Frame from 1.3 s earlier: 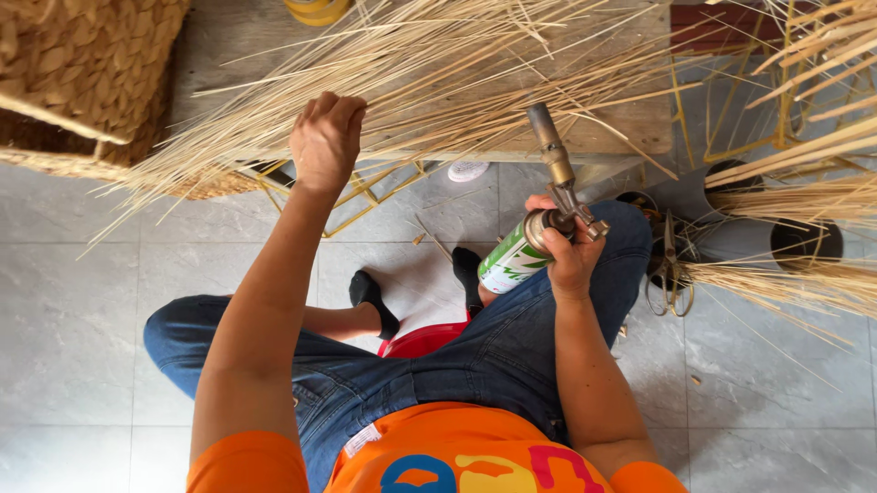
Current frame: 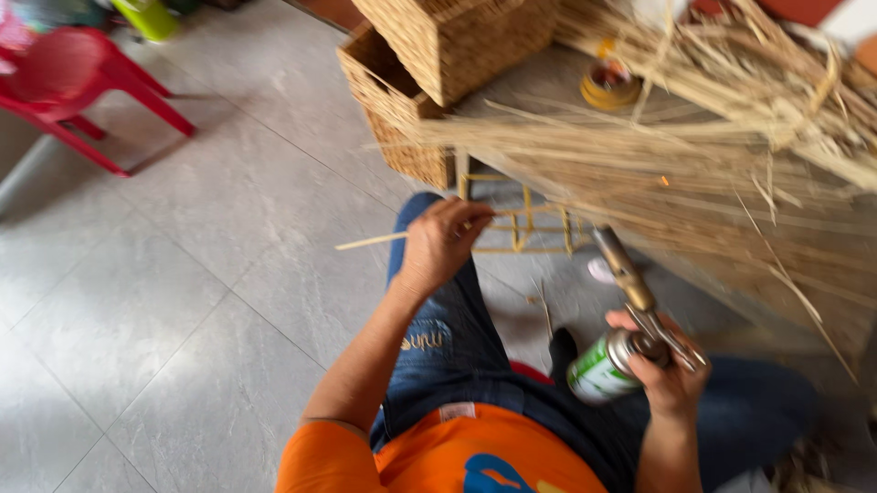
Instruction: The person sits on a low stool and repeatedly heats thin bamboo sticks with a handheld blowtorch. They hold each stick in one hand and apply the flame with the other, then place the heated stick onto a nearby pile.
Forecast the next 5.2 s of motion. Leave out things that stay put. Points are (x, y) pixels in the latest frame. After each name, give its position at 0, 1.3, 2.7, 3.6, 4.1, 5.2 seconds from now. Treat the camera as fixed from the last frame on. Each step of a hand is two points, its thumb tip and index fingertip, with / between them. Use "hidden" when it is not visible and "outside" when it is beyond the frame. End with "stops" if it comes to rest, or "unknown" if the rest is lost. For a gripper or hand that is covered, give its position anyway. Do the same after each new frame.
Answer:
blowtorch with green and white gas canister: (628, 353) (771, 334) (649, 350) (617, 347) (676, 335) (776, 336)
thin bamboo stick: (510, 212) (518, 228) (514, 225) (523, 219) (520, 224) (511, 231)
left hand: (489, 220)/(487, 211) (468, 235)/(468, 226) (474, 230)/(474, 222) (487, 229)/(489, 222) (481, 234)/(484, 228) (469, 240)/(472, 233)
right hand: (632, 357)/(634, 321) (794, 339)/(796, 306) (647, 359)/(644, 325) (611, 358)/(608, 323) (689, 341)/(690, 304) (798, 339)/(801, 313)

